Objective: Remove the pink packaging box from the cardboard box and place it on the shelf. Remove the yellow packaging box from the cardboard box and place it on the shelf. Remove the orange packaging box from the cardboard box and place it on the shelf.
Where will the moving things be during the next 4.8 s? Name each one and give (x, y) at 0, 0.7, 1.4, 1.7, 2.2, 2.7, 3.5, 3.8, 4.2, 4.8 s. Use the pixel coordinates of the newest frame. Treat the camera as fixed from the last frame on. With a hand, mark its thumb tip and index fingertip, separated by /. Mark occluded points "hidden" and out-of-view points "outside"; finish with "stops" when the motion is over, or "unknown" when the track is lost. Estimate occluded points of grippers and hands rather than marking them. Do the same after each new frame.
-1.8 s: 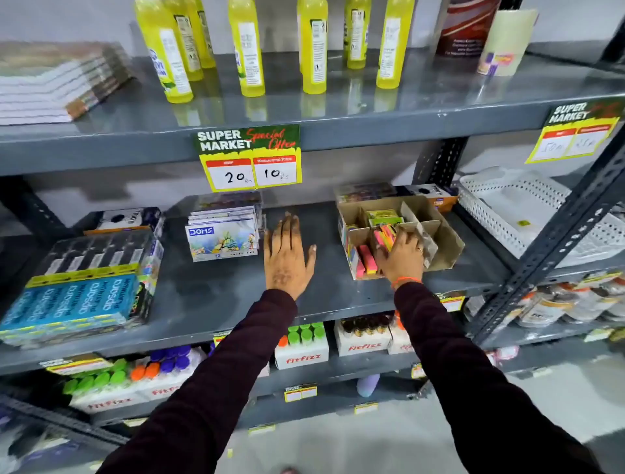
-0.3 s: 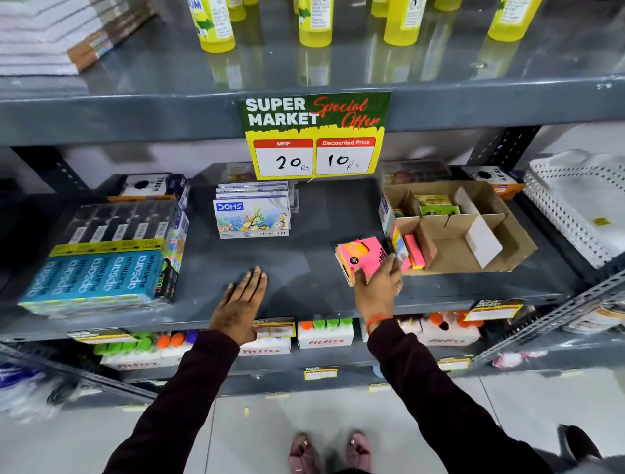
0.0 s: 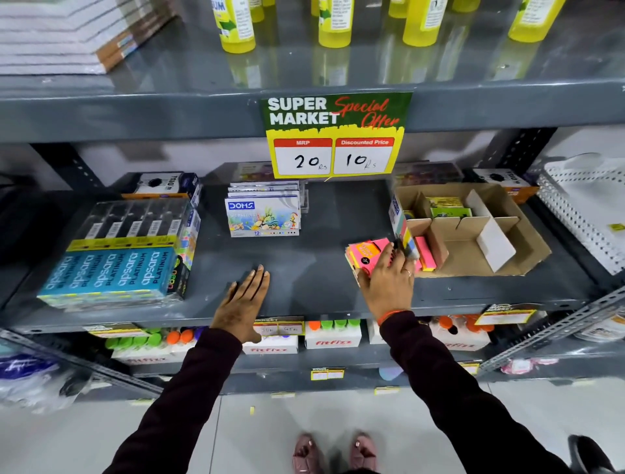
pink packaging box: (367, 255) (296, 257) (297, 255) (297, 255) (297, 255) (297, 255) (297, 255) (297, 255) hidden hidden
yellow packaging box: hidden (373, 262) (340, 256) (309, 286) (316, 287) stops
orange packaging box: hidden hidden (374, 262) (374, 262) (363, 254) (324, 229) (336, 230) stops
pink packaging box: hidden hidden hidden hidden hidden (382, 256) (350, 246) (301, 245) (303, 250) (303, 250)
yellow packaging box: hidden hidden hidden hidden hidden hidden hidden (373, 259) (373, 259) (360, 259)
left hand: (260, 335)/(264, 271) (235, 311)/(253, 270) (237, 315)/(252, 272) (233, 319)/(252, 274) (233, 320)/(251, 274) (235, 319)/(253, 274) (238, 319)/(252, 272) (232, 317)/(251, 275) (236, 321)/(251, 277) (236, 321)/(252, 275)
right hand: (360, 268)/(394, 244) (292, 271)/(314, 253) (329, 270)/(352, 246) (300, 296)/(320, 274) (355, 268)/(384, 248) (323, 236)/(343, 219) (336, 263)/(365, 246) (293, 259)/(318, 237) (316, 256)/(349, 240) (353, 272)/(387, 239)

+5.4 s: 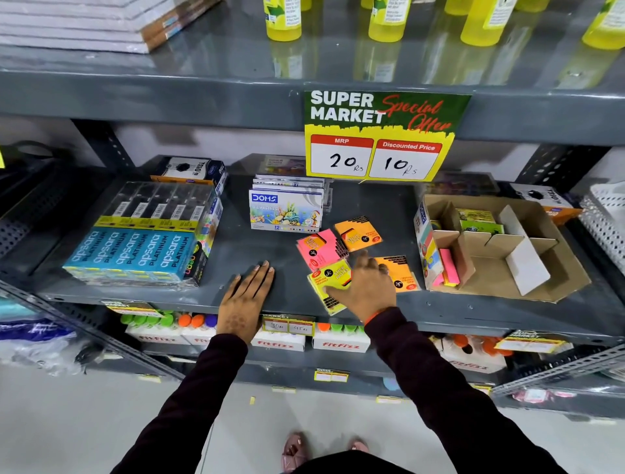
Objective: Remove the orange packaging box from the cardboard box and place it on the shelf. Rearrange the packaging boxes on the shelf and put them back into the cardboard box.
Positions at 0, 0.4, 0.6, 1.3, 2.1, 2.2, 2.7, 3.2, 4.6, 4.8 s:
yellow packaging box: (333, 279) (335, 285) (335, 285) (335, 285) (335, 285) (335, 285) (335, 285) (335, 285) (489, 259) (485, 266)
orange packaging box: (397, 274) (384, 269) (380, 265) (354, 232) (464, 237) (497, 250) (484, 271) (481, 273) hidden hidden
left hand: (249, 313)/(268, 270) (245, 317)/(267, 272) (244, 314)/(267, 270) (244, 318)/(267, 272) (249, 326)/(267, 274) (248, 329)/(267, 274) (245, 319)/(267, 272) (243, 317)/(267, 273) (246, 316)/(267, 271) (248, 320)/(267, 271)
right hand: (326, 288)/(367, 251) (369, 281)/(409, 258) (366, 279)/(404, 260) (342, 247)/(371, 232) (448, 251)/(494, 254) (474, 259)/(522, 264) (475, 275)/(503, 280) (479, 293)/(503, 278) (474, 272)/(506, 270) (473, 278)/(500, 271)

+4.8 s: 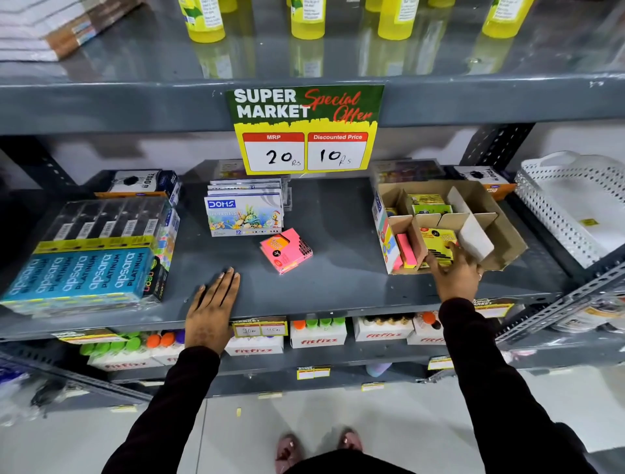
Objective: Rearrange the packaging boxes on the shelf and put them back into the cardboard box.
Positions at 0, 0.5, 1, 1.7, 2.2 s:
pink packaging box: (286, 250) (286, 250) (282, 249) (450, 235) (438, 240)
right hand: (429, 257)/(453, 248) (347, 241)/(366, 232) (279, 266)/(301, 250) (433, 251)/(472, 241) (430, 258)/(450, 241)

